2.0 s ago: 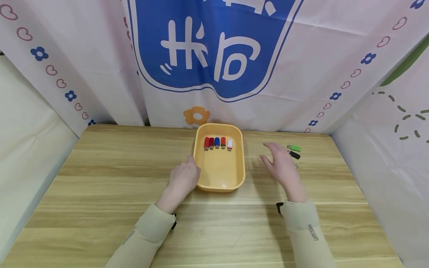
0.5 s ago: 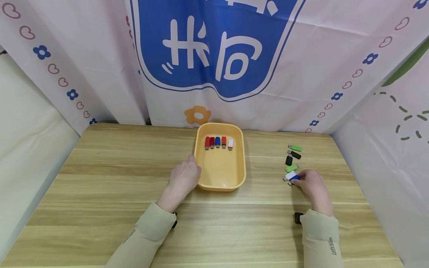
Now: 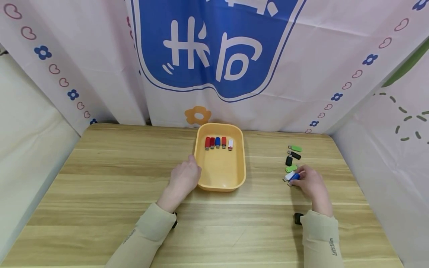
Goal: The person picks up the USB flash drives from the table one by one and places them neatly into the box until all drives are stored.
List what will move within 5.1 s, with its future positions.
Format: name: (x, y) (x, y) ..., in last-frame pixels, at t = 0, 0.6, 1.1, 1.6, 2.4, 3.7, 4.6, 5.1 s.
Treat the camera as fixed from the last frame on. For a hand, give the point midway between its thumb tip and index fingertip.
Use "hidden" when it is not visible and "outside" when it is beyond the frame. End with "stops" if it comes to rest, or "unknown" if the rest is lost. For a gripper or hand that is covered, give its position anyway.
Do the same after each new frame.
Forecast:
blue USB flash drive: (295, 177) (294, 172) (283, 161) (263, 153) (244, 150) (232, 153) (230, 157) hidden
right hand: (288, 178) (286, 170) (276, 159) (256, 152) (236, 149) (224, 153) (222, 154) (224, 151)

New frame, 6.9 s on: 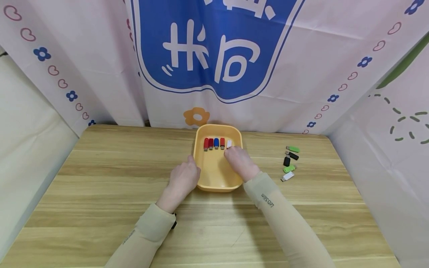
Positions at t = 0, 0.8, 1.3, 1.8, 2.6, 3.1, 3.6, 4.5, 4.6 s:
right hand: (225, 156) (225, 156) (224, 153) (233, 146) (265, 150) (279, 160) (284, 171) (282, 173) (281, 174)

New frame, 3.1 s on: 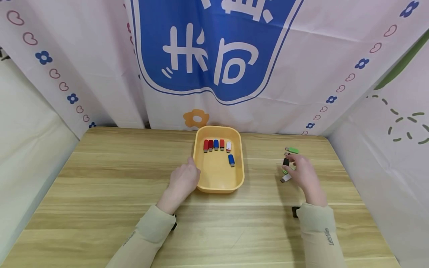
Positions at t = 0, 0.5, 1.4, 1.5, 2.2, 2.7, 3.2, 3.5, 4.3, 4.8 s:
white USB flash drive: (286, 178) (286, 179) (287, 178) (288, 178) (288, 178) (291, 178) (292, 181) (292, 181) (279, 166) (261, 157)
right hand: (279, 161) (284, 172) (282, 174) (281, 175) (279, 177) (281, 179) (284, 180) (285, 179) (273, 164) (255, 155)

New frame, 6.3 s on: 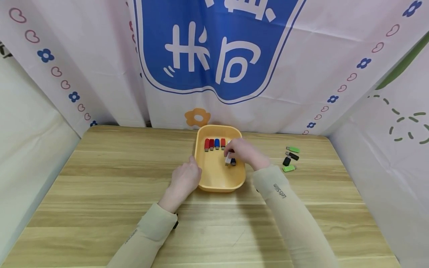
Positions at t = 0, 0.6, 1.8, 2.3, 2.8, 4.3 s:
right hand: (220, 156) (218, 155) (217, 159) (216, 157) (216, 154) (268, 157)

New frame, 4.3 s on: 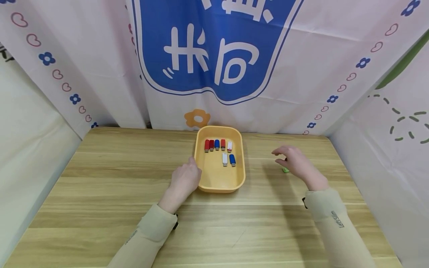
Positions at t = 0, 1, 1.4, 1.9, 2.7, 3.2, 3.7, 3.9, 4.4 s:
green USB flash drive: (286, 170) (287, 169) (287, 170) (286, 170) (261, 153) (246, 146) (230, 151) (226, 152) (219, 156)
right hand: (268, 157) (280, 169) (279, 169) (278, 171) (253, 152) (237, 145) (222, 149) (219, 151) (212, 154)

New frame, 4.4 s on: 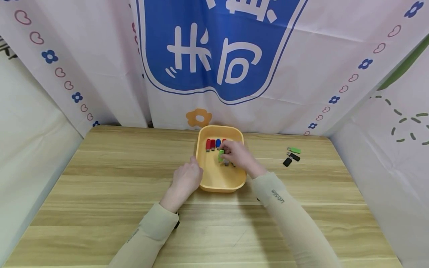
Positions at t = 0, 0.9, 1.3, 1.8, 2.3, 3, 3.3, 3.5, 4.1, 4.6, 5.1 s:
right hand: (214, 154) (212, 155) (212, 155) (212, 155) (212, 157) (213, 155) (213, 152) (214, 151) (231, 141) (262, 140) (280, 154)

